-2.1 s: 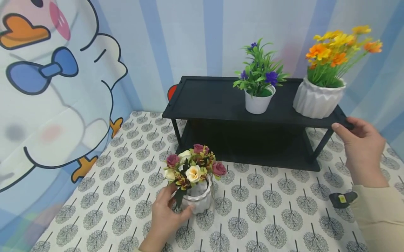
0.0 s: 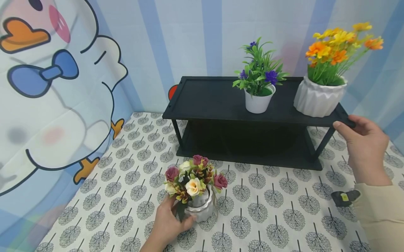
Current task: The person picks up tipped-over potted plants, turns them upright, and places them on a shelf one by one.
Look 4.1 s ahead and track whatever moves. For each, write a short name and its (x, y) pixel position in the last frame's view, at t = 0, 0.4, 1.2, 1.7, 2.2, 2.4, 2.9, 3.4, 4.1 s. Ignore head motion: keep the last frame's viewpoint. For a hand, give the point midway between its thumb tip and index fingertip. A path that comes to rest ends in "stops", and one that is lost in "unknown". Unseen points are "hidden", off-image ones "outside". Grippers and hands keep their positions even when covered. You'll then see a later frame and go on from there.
white pot of red and cream roses: (196, 191) (196, 189) (180, 147) (173, 112) (181, 88) (183, 81) (184, 77) (188, 80) hidden
left hand: (191, 197) (190, 194) (174, 159) (171, 129) (180, 105) (182, 100) (185, 93) (188, 94) unknown

